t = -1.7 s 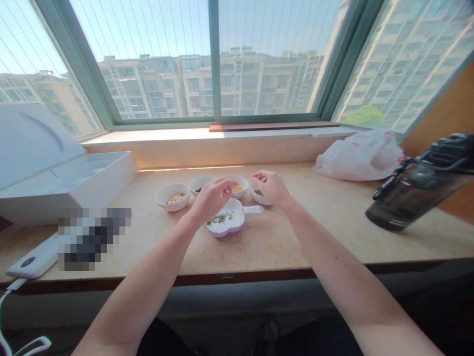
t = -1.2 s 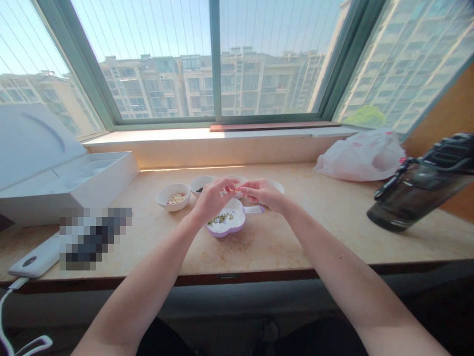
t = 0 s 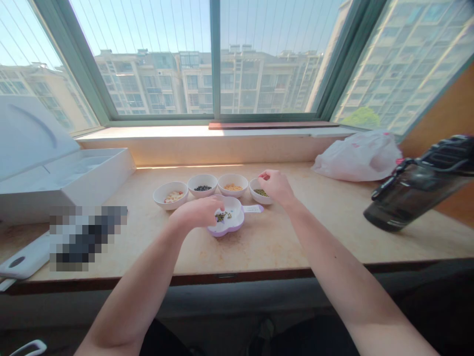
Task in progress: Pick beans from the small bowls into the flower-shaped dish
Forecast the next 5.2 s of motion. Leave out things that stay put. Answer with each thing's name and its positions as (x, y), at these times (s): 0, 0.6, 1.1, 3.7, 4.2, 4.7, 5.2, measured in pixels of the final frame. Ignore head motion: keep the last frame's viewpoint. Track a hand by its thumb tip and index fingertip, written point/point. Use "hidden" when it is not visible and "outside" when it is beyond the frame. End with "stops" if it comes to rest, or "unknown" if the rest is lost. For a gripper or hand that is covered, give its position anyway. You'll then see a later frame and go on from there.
left hand: (209, 219)/(221, 218) (213, 213)/(218, 217) (219, 217)/(213, 224) (204, 183)/(213, 186) (207, 187)/(215, 190) (204, 226)/(209, 224) (205, 221)/(209, 225)

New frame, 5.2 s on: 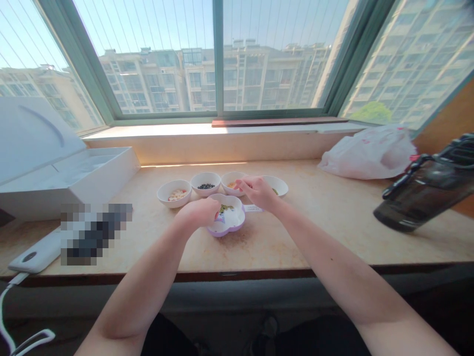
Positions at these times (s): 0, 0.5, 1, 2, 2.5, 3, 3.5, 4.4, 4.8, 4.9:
left hand: (208, 219)/(212, 224) (225, 201)/(221, 190) (216, 181)/(212, 170) (233, 187)/(227, 181) (218, 212)/(225, 211) (225, 211)/(225, 212) (232, 195)/(234, 195) (240, 186)/(234, 185) (231, 206)/(235, 208) (232, 210)/(235, 212)
right hand: (236, 181)/(235, 193) (239, 177)/(236, 190) (238, 178)/(236, 190) (235, 183)/(237, 187) (269, 178)/(265, 180) (263, 180)/(262, 181) (261, 178)/(259, 180) (233, 189)/(234, 191) (245, 175)/(244, 179) (245, 175)/(243, 180)

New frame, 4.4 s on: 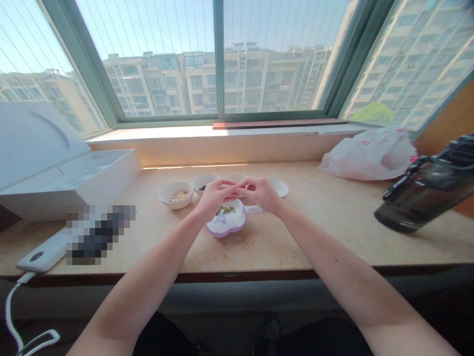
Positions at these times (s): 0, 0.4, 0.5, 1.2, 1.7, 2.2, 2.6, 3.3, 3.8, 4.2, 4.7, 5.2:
left hand: (241, 187)/(235, 186) (232, 207)/(236, 210) (233, 211)/(236, 213) (234, 204)/(234, 209) (245, 189)/(238, 197) (244, 188)/(236, 193) (242, 188)/(234, 193) (241, 192)/(235, 195) (237, 197)/(239, 196) (229, 211)/(236, 213) (231, 210)/(233, 217) (231, 205)/(235, 207)
right hand: (234, 191)/(235, 193) (246, 177)/(244, 181) (246, 176)/(244, 182) (246, 181)/(244, 182) (257, 171)/(257, 171) (263, 177)/(262, 177) (246, 182)/(243, 180) (236, 190)/(236, 192) (243, 178)/(245, 185) (245, 180)/(248, 192) stops

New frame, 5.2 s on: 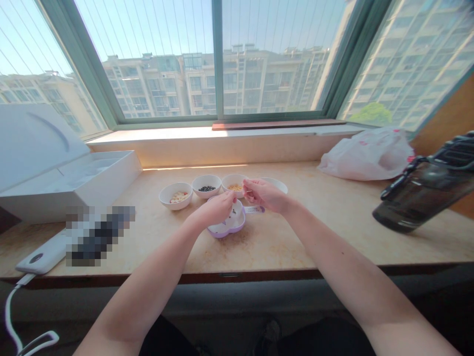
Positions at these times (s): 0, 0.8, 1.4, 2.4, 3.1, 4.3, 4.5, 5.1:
pinch of black beans: hidden hidden hidden (218, 215) (224, 213) (209, 176) (210, 176) hidden
left hand: (231, 205)/(235, 207) (237, 189)/(233, 185) (239, 192)/(232, 190) (213, 215)/(218, 216) (219, 216)/(221, 221) (205, 177)/(210, 175) (207, 177)/(213, 175) (215, 186)/(220, 185)
right hand: (242, 180)/(246, 193) (262, 178)/(261, 180) (233, 194)/(234, 191) (256, 177)/(253, 182) (264, 183)/(263, 183) (225, 214)/(226, 216) (225, 212)/(225, 216) (219, 211)/(219, 212)

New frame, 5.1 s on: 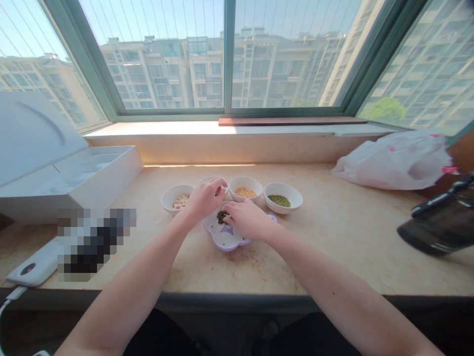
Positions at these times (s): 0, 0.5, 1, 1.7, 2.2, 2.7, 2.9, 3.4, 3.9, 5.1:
left hand: (223, 191)/(227, 190) (227, 195)/(232, 196) (225, 194)/(230, 194) (222, 198)/(229, 198) (232, 226)/(238, 228) unknown
right hand: (226, 218)/(226, 219) (224, 219)/(224, 219) (226, 210)/(224, 215) (252, 183)/(256, 188) (283, 187)/(282, 189) (279, 194)/(280, 195) (278, 195)/(278, 197) (276, 187)/(276, 190) (251, 190)/(250, 194) (258, 188)/(259, 190)

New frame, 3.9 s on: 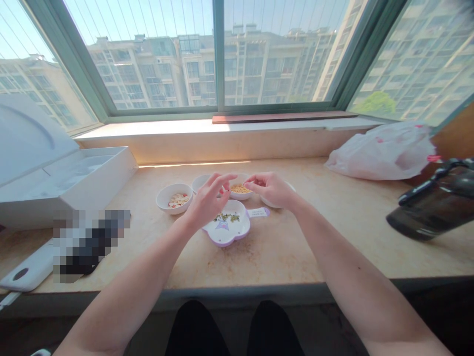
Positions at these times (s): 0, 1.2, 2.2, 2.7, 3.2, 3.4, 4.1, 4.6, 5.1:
pinch of green mung beans: hidden hidden (237, 217) (232, 196) (232, 189) (236, 189) (239, 188) (274, 172) (275, 176)
left hand: (226, 190)/(235, 178) (226, 216)/(233, 217) (233, 216)/(233, 222) (229, 200)/(238, 199) (229, 193)/(237, 187) (230, 194)/(237, 187) (230, 199)/(238, 191) (235, 221)/(241, 224) (234, 218)/(237, 225)
right hand: (245, 185)/(244, 189) (251, 183)/(253, 185) (270, 181)/(272, 183) (267, 182)/(269, 184) (244, 188)/(242, 192) (238, 196)/(236, 198) (236, 189)/(238, 193) (272, 175)/(271, 177) (276, 181)/(274, 181)

